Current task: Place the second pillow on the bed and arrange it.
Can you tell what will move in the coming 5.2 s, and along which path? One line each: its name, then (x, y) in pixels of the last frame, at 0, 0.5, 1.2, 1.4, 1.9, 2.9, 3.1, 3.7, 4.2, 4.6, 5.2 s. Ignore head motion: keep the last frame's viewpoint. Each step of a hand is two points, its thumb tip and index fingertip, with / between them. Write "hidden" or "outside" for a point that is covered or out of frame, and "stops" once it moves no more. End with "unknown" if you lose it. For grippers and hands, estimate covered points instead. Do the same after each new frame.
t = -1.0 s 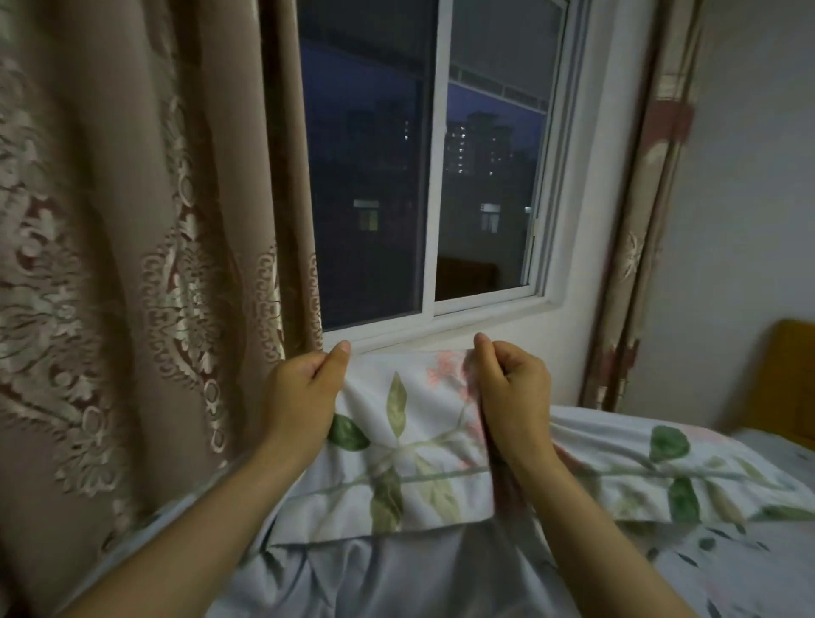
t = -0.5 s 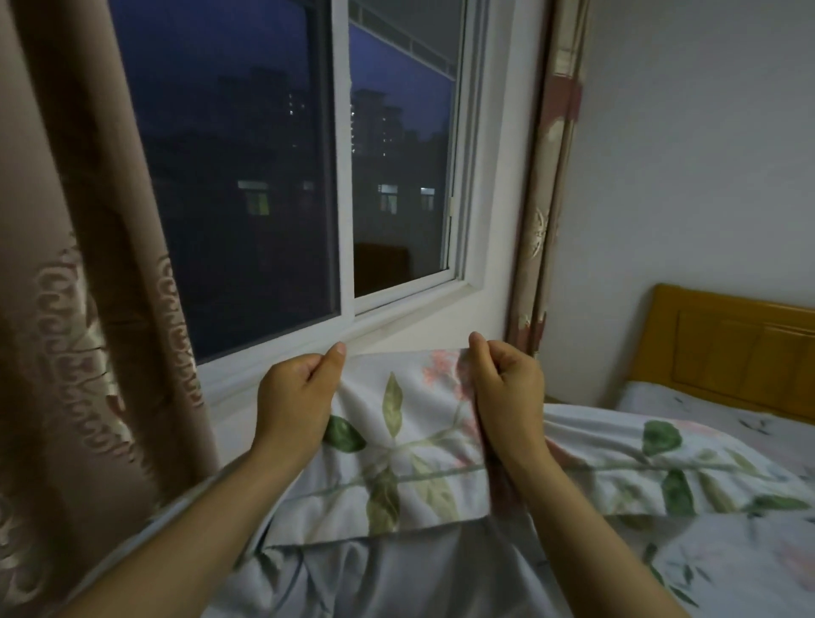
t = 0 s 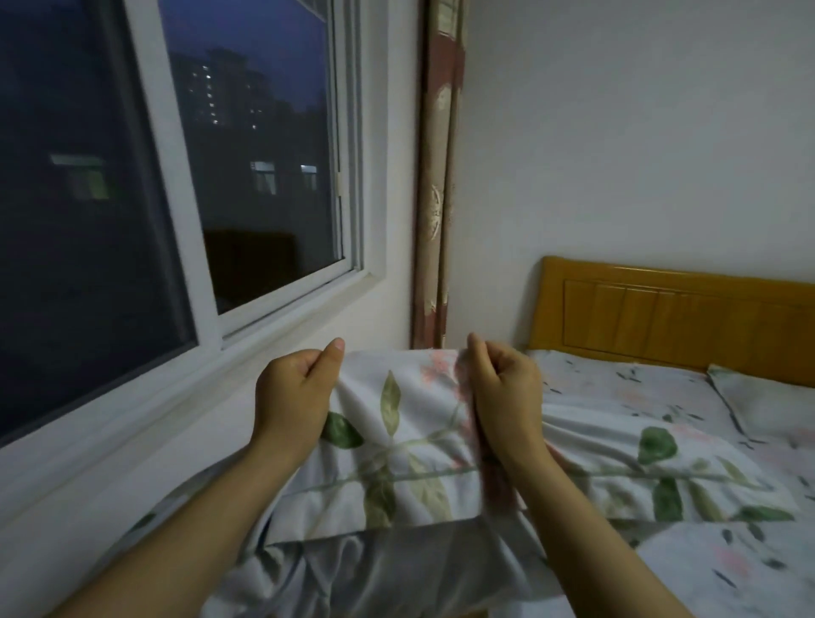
floral pillow: (420, 497) (427, 355) (491, 302) (489, 289) (497, 265) (528, 246) (540, 247) (584, 257) (596, 275) (607, 309) (596, 360)
left hand: (337, 334)/(313, 390) (402, 264)/(383, 288) (474, 246)/(461, 259) (477, 239)/(466, 251) (493, 226)/(483, 235) (536, 217)/(525, 224) (552, 219)/(540, 225) (608, 234)/(595, 240) (629, 260)/(615, 262) (635, 299)/(621, 298) (603, 354)/(591, 350)
right hand: (472, 335)/(472, 379) (485, 279)/(478, 307) (531, 252)/(525, 270) (527, 245)/(523, 262) (532, 233)/(528, 246) (561, 225)/(556, 235) (575, 227)/(566, 235) (621, 241)/(611, 250) (631, 268)/(617, 271) (642, 310)/(628, 312) (597, 368)/(587, 364)

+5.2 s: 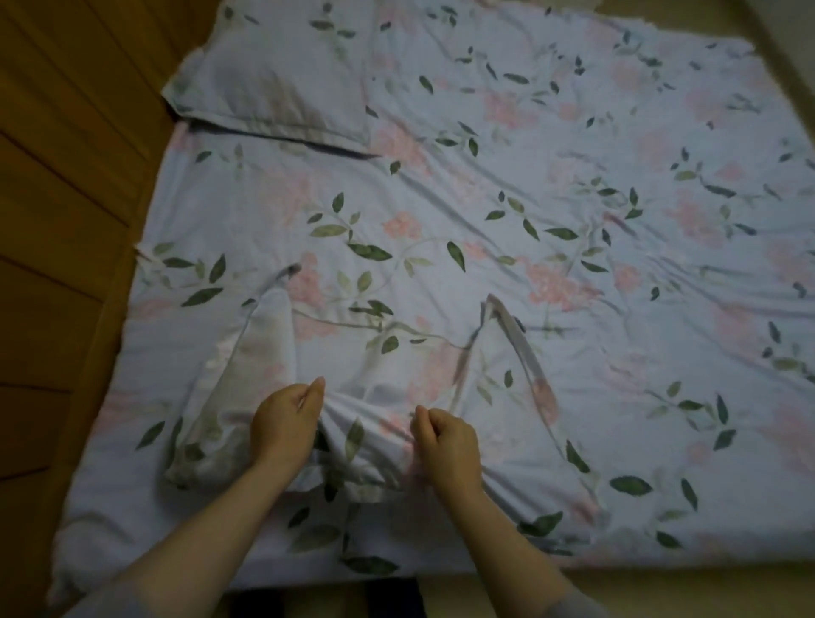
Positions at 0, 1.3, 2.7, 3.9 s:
floral pillow: (376, 408) (389, 411) (354, 400) (188, 355)
left hand: (316, 375)/(303, 417) (328, 303)/(331, 301) (301, 422)/(266, 435) (136, 411)/(122, 404)
right hand: (420, 408)/(428, 445) (447, 298)/(446, 306) (405, 410)/(432, 406) (258, 403)/(307, 384)

